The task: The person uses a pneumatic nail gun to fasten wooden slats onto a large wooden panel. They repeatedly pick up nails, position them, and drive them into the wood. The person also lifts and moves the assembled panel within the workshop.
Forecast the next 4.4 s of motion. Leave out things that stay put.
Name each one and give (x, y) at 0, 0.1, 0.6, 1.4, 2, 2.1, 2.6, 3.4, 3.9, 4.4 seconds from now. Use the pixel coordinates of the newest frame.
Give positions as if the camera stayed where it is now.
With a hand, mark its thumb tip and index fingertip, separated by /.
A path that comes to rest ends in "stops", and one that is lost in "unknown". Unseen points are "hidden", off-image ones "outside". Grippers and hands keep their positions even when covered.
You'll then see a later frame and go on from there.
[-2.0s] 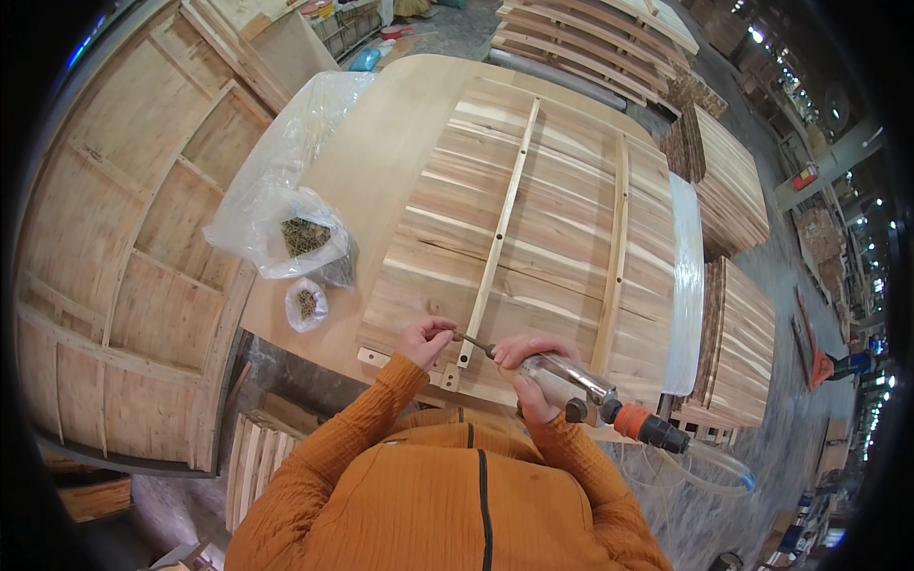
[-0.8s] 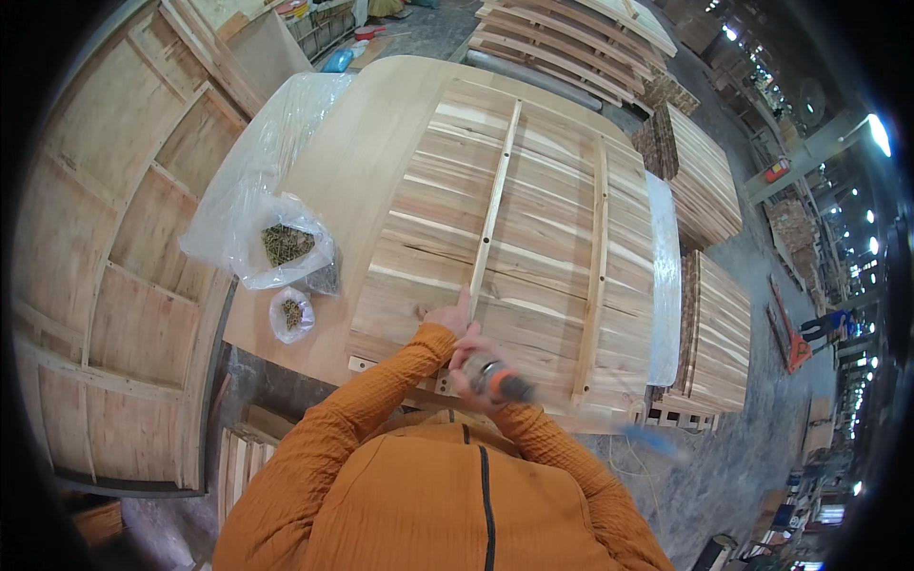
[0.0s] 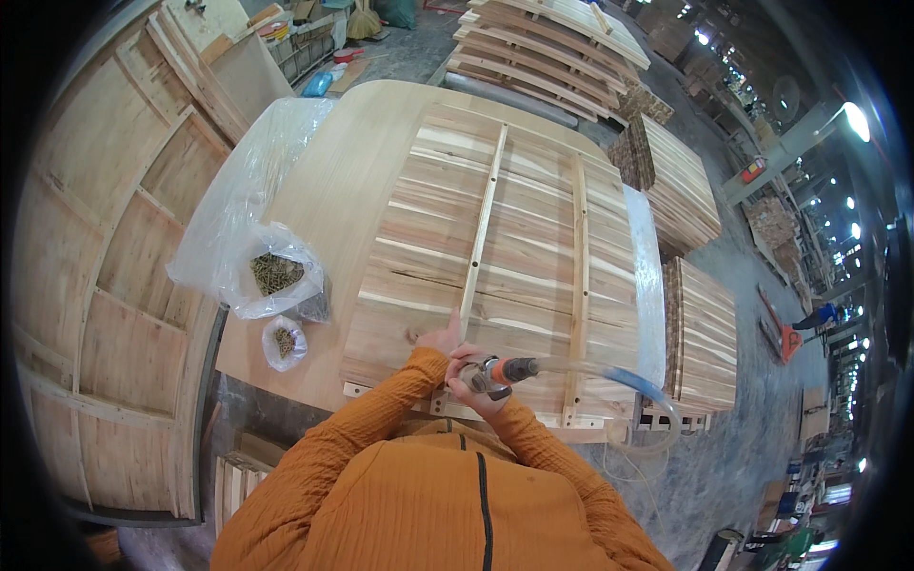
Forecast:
silver and orange pneumatic driver: (487, 373) (488, 383) (543, 400) (544, 394) (549, 387) (558, 378) (560, 378) (562, 373) (560, 361) (558, 327)
left hand: (465, 344)/(447, 317) (465, 341)/(449, 320) (416, 331)/(424, 333) (403, 348)/(405, 354) (330, 347)/(340, 356) (299, 344)/(301, 346) (280, 345)/(276, 339) (399, 332)/(400, 326) (428, 319)/(429, 316) (443, 310)/(446, 306)
right hand: (447, 386)/(452, 361) (453, 391)/(458, 363) (484, 397)/(501, 358) (486, 397)/(496, 354) (497, 384)/(510, 343) (505, 379)/(516, 341) (508, 372)/(518, 341) (509, 368)/(523, 335) (510, 354)/(524, 323) (515, 320)/(528, 293)

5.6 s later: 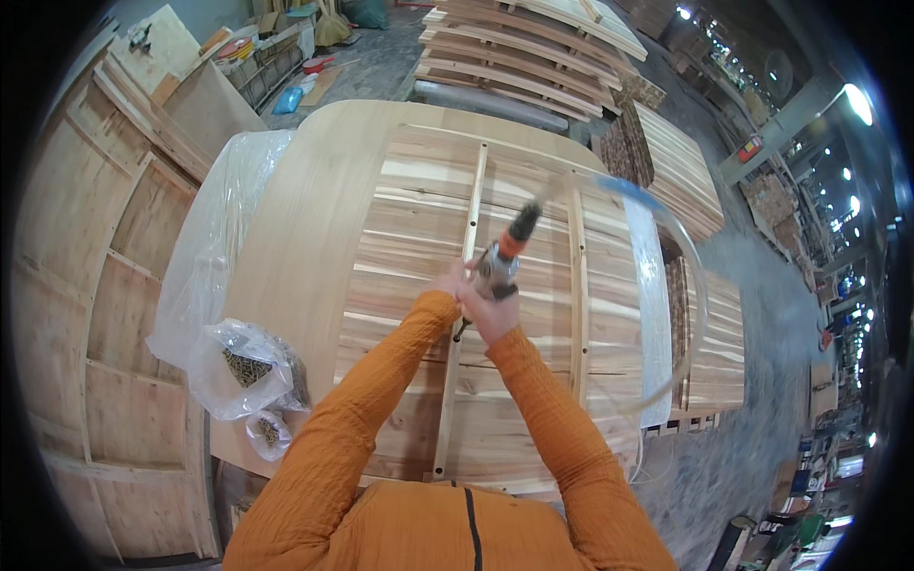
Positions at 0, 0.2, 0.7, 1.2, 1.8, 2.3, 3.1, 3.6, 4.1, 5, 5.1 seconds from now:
silver and orange pneumatic driver: (496, 270) (497, 316) (471, 311) (492, 295) (547, 488) (549, 535) (571, 498) (569, 474) (580, 488) (578, 425) (575, 383)
left hand: (473, 290)/(462, 264) (478, 301)/(460, 263) (432, 287)/(435, 281) (418, 388)/(422, 384) (384, 390)/(385, 387) (386, 412)/(385, 406) (286, 422)/(291, 424) (273, 425)/(268, 417) (274, 417)/(273, 409) (440, 360)/(442, 348) (451, 341)/(454, 325)
right hand: (462, 284)/(466, 272) (461, 321)/(468, 306) (445, 324)/(453, 305) (458, 306)/(465, 290) (476, 493)/(486, 452) (501, 539)/(510, 489) (513, 499)/(532, 452) (513, 479)/(532, 434) (519, 491)/(536, 449) (531, 419)/(541, 381) (527, 372)/(538, 338)

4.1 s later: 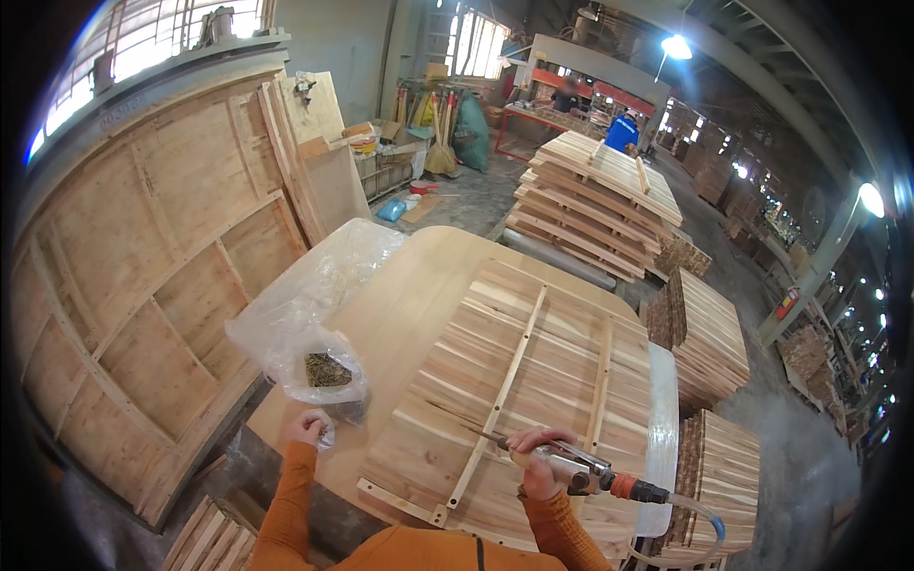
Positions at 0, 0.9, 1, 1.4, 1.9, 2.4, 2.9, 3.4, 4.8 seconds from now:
silver and orange pneumatic driver: (574, 467) (577, 433) (578, 412) (575, 302) (543, 294) (568, 333) (595, 405) (601, 456) (588, 460)
left hand: (326, 421)/(325, 416) (482, 411)/(485, 406) (493, 401)/(497, 393) (527, 347)/(533, 335) (504, 344)/(501, 344) (488, 368)/(491, 371) (474, 386)/(477, 391) (328, 424)/(328, 418) (362, 403)/(363, 401)
right hand: (531, 459)/(547, 432) (546, 422)/(556, 404) (547, 399)/(557, 383) (552, 302)/(559, 295) (526, 302)/(531, 301) (541, 329)/(549, 314) (560, 400)/(572, 372) (558, 447)/(569, 419) (545, 447)/(564, 428)

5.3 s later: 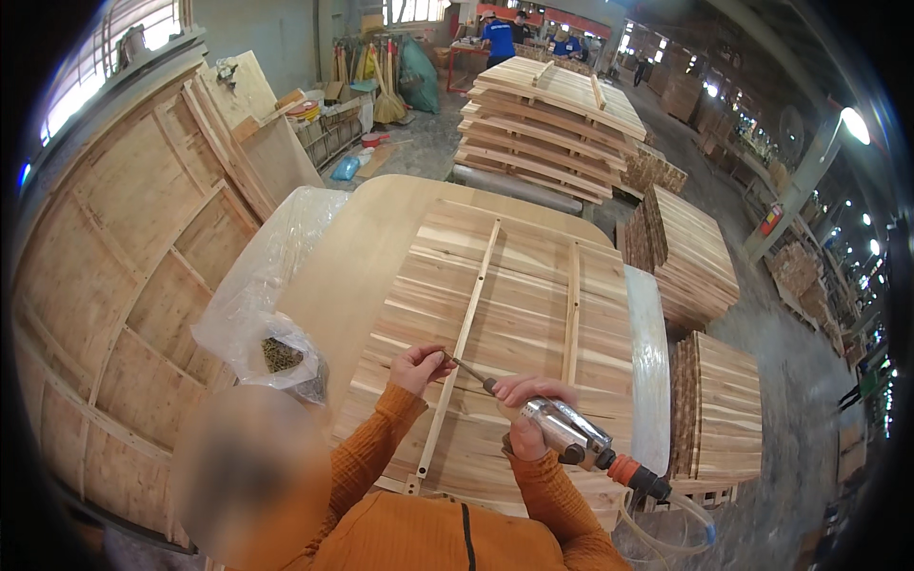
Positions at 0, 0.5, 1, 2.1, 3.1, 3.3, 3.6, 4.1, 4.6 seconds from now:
silver and orange pneumatic driver: (570, 431) (555, 322) (538, 175) (518, 164) (722, 323) (723, 446) (657, 452) (645, 430) (653, 441)
left hand: (437, 353)/(443, 347) (465, 314)/(471, 302) (496, 234)/(501, 216) (495, 248)/(494, 238) (497, 326)/(500, 320) (491, 338)/(495, 324) (494, 471)/(493, 441) (501, 481)/(497, 444) (542, 495)/(536, 467)
right hand: (518, 418)/(541, 384) (514, 306)/(529, 286) (516, 175)/(521, 167) (504, 171)/(505, 172) (711, 311)/(717, 297) (737, 440)/(729, 433) (672, 449)/(662, 441) (651, 420)/(642, 416) (596, 556)/(592, 557)

